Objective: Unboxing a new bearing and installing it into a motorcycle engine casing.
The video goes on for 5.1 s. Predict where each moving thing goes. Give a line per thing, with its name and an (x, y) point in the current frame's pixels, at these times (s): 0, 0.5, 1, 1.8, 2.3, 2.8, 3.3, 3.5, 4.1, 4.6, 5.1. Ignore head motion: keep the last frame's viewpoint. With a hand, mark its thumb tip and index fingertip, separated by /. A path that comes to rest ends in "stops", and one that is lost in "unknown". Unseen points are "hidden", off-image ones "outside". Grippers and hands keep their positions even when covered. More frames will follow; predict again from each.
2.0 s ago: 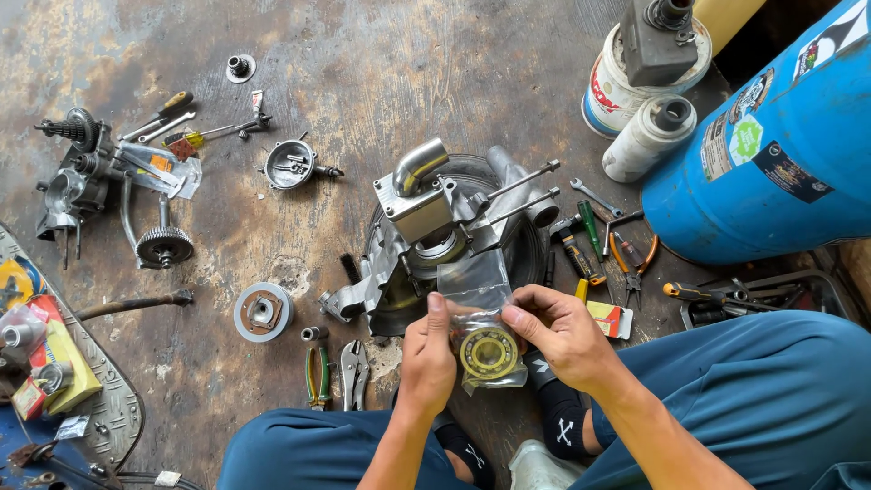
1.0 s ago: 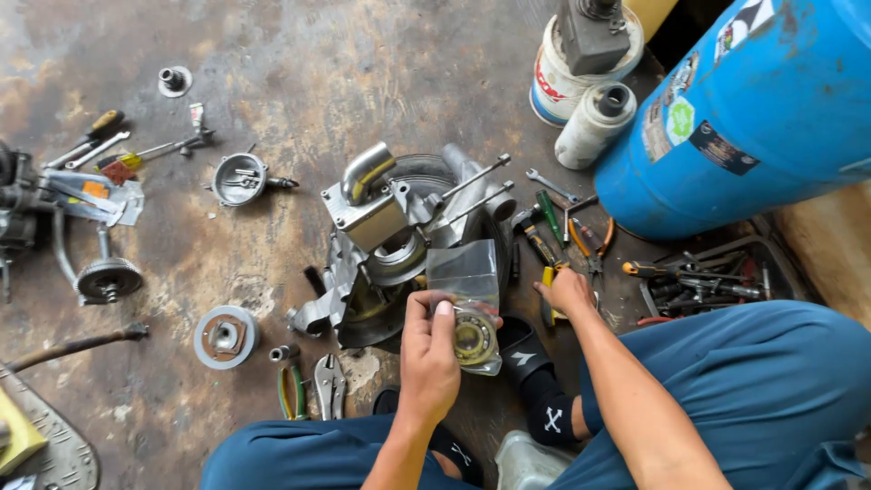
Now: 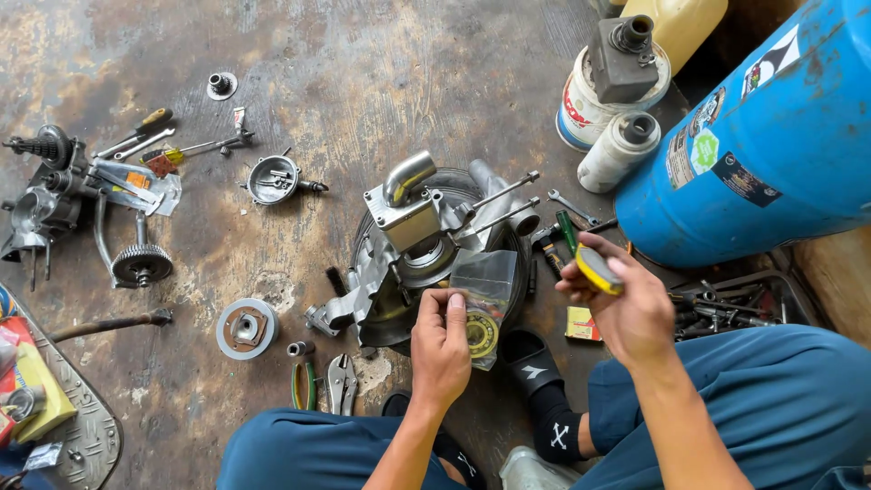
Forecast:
steel ball bearing: (475, 333) (474, 325) (478, 324) hidden hidden hidden hidden hidden hidden (486, 333) (445, 339)
clear plastic bag: (482, 297) (471, 287) (474, 276) (481, 281) (479, 280) (474, 279) (471, 277) (474, 276) (481, 279) (498, 292) (459, 296)
yellow and grey utility knife: (597, 269) (588, 320) (565, 342) (560, 339) (557, 332) (552, 326) (559, 317) (574, 317) (625, 311) (650, 294) (637, 305)
left hand: (460, 296)/(470, 299) (451, 298)/(451, 299) (453, 304)/(451, 300) (460, 309)/(453, 307) (460, 311)/(453, 311) (477, 322)/(454, 308) (475, 322)/(456, 310) (471, 314)/(456, 305) (476, 312)/(464, 308) (468, 299)/(464, 301) (429, 287)/(436, 294)
right hand: (613, 265)/(586, 234) (561, 321)/(550, 284) (499, 340)/(513, 309) (475, 351)/(503, 327) (472, 348)/(500, 329) (471, 341)/(501, 323) (471, 334)/(499, 320) (474, 333)/(500, 319) (483, 325)/(508, 310) (523, 316)/(534, 310) (582, 294)/(581, 302)

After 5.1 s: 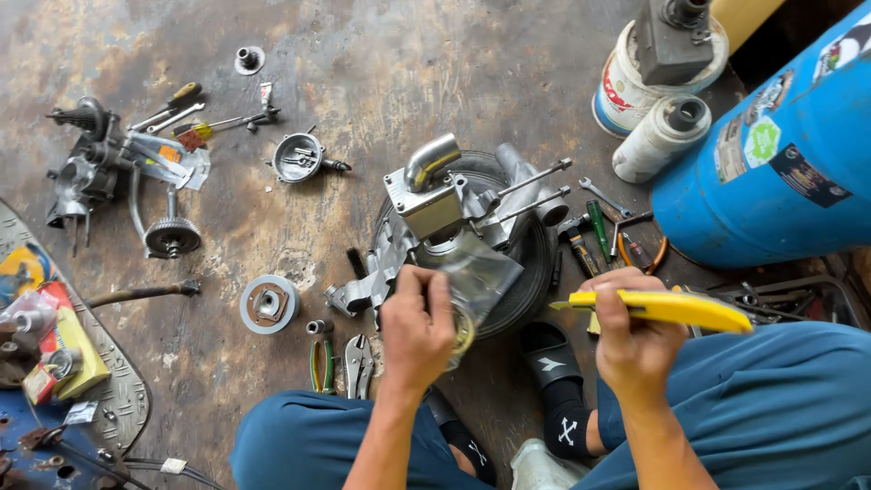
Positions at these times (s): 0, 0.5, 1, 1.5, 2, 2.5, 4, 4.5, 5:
steel ball bearing: (459, 331) (486, 353) (497, 350) (493, 351) (487, 326) (492, 323) (507, 333) (511, 336) (515, 339)
clear plastic bag: (475, 289) (510, 307) (514, 305) (518, 307) (491, 288) (492, 289) (517, 287) (511, 295) (502, 304)
yellow and grey utility knife: (657, 308) (591, 344) (564, 355) (613, 361) (613, 335) (571, 337) hidden (582, 301) (582, 301)
left hand: (445, 278)/(452, 285) (483, 305)/(479, 307) (492, 306)/(482, 310) (486, 300)/(478, 302) (469, 287)/(464, 294) (470, 289)/(465, 296) (492, 287)/(490, 293) (487, 285)/(486, 296) (474, 290)/(480, 295)
right hand: (604, 293)/(602, 301) (522, 334)/(536, 316) (505, 337)/(515, 322) (536, 354)/(545, 335) (570, 308)/(580, 286) (556, 303)/(550, 277) (517, 325)/(511, 304) (507, 326)/(526, 321) (514, 336)/(522, 316)

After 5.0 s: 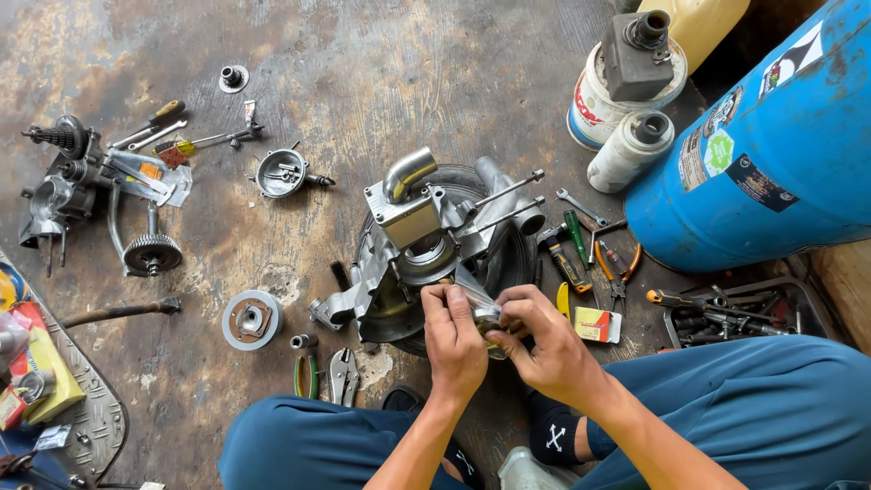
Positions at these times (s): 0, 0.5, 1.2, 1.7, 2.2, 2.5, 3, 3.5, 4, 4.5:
steel ball bearing: (495, 340) (491, 337) (494, 342) (498, 347) (498, 350) (498, 351) (494, 331) (497, 315) (501, 320) (504, 330)
clear plastic bag: (482, 306) (477, 308) (481, 305) (479, 310) (476, 323) (482, 327) (476, 321) (466, 297) (468, 307) (485, 331)
left hand: (455, 293)/(460, 298) (490, 317)/(484, 308) (488, 325)/(445, 291) (481, 333)/(471, 319) (468, 340)/(465, 316) (458, 342)/(462, 312) (457, 318)/(454, 287) (490, 354)/(410, 257) (516, 363)/(486, 287) (516, 385)/(464, 280)
right hand: (495, 338)/(501, 318) (501, 330)/(498, 317) (505, 334)/(497, 322) (504, 340)/(496, 331) (508, 330)/(494, 335) (498, 329)/(500, 333) (504, 333)/(509, 285) (516, 324)/(507, 291) (517, 325)/(510, 299) (525, 331)/(513, 304)

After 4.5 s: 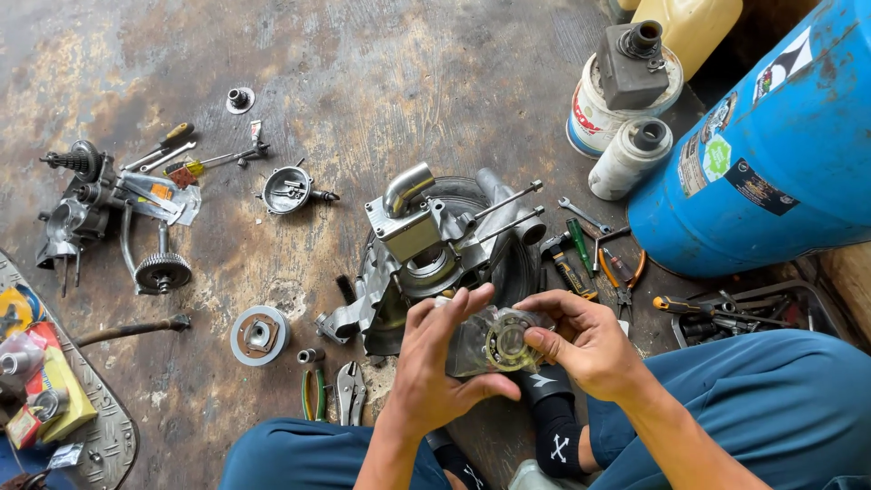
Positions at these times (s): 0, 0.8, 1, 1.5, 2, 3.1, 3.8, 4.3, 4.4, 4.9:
steel ball bearing: (509, 340) (504, 339) (503, 340) (499, 339) (495, 345) (491, 347) (489, 349) (488, 352) stops
clear plastic bag: (490, 342) (495, 343) (497, 344) (497, 346) (502, 347) (501, 351) (500, 354) stops
left hand: (521, 396)/(466, 292) (531, 384)/(491, 291) (533, 386)/(495, 293) (535, 383)/(495, 301) (533, 387)/(493, 299) (505, 399)/(483, 305) (513, 391)/(486, 308) (515, 384)/(490, 313) stops
right hand: (530, 341)/(518, 313) (521, 333)/(518, 324) (520, 334)/(515, 327) (528, 325)/(527, 322) (529, 327)/(528, 321) (518, 344)/(509, 325) (513, 344)/(509, 331) (514, 334)/(514, 338) stops

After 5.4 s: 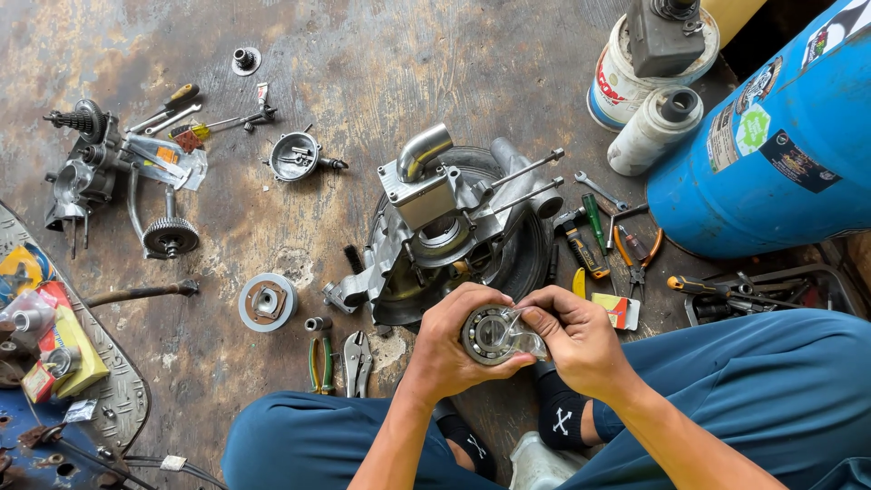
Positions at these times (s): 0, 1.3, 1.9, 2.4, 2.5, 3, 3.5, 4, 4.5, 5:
steel ball bearing: (490, 335) (500, 311) (490, 308) (489, 307) (492, 308) (498, 311) (465, 292) (472, 297) stops
clear plastic bag: (521, 336) (519, 310) (543, 294) (544, 330) (548, 362) (533, 329) (523, 347) (523, 370) (530, 379) (515, 355)
left hand: (525, 355)/(506, 303) (490, 316)/(487, 312) (480, 312)/(484, 307) (477, 308)/(484, 303) (480, 311)/(485, 306) (501, 314)/(495, 300) (474, 298)/(456, 287) (480, 306)/(465, 295) stops
right hand: (526, 307)/(517, 314) (530, 305)/(539, 305) (564, 280)/(571, 276) (568, 311)/(538, 284) (530, 342)/(510, 277) (507, 344)/(508, 279) (492, 344)/(500, 301) (493, 350)/(484, 305) (500, 349)/(491, 320) (495, 344)/(480, 293)

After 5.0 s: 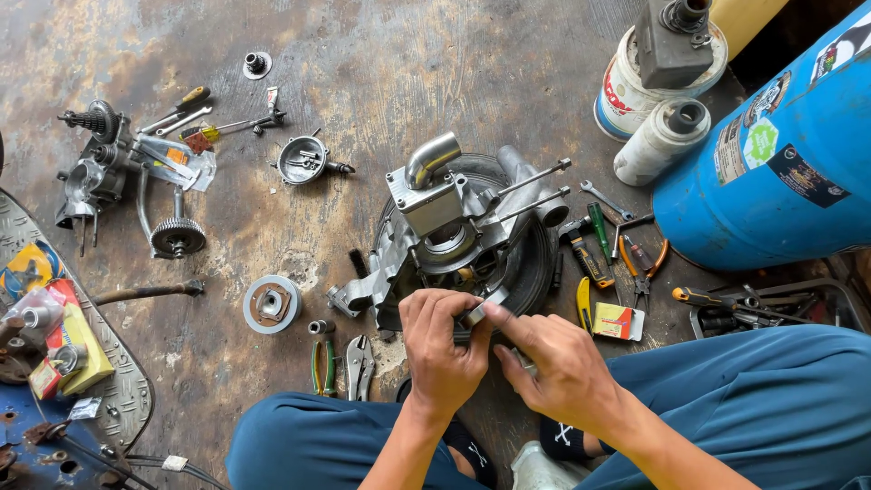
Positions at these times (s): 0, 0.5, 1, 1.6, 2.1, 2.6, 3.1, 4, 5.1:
steel ball bearing: (485, 306) (486, 304) (488, 309) (494, 302) (513, 314) (514, 316) (512, 313) (488, 302) (505, 313)
clear plastic bag: (524, 363) (526, 363) (534, 355) (587, 306) (608, 283) (608, 283) (608, 283) (608, 283) hidden
left hand: (484, 316)/(476, 303) (483, 314)/(475, 301) (493, 315)/(483, 300) (501, 296)/(491, 292) (512, 315)/(513, 306) (514, 315)/(511, 308) (513, 313)/(508, 308) (493, 295)/(487, 294) (511, 306)/(504, 305)
right hand: (503, 351)/(489, 300) (505, 351)/(497, 302) (514, 338)/(513, 276) (594, 285)/(589, 281) (521, 358)/(527, 270) (514, 343)/(515, 284) (511, 341)/(514, 282) (522, 336)/(536, 285) (647, 267)/(594, 251)

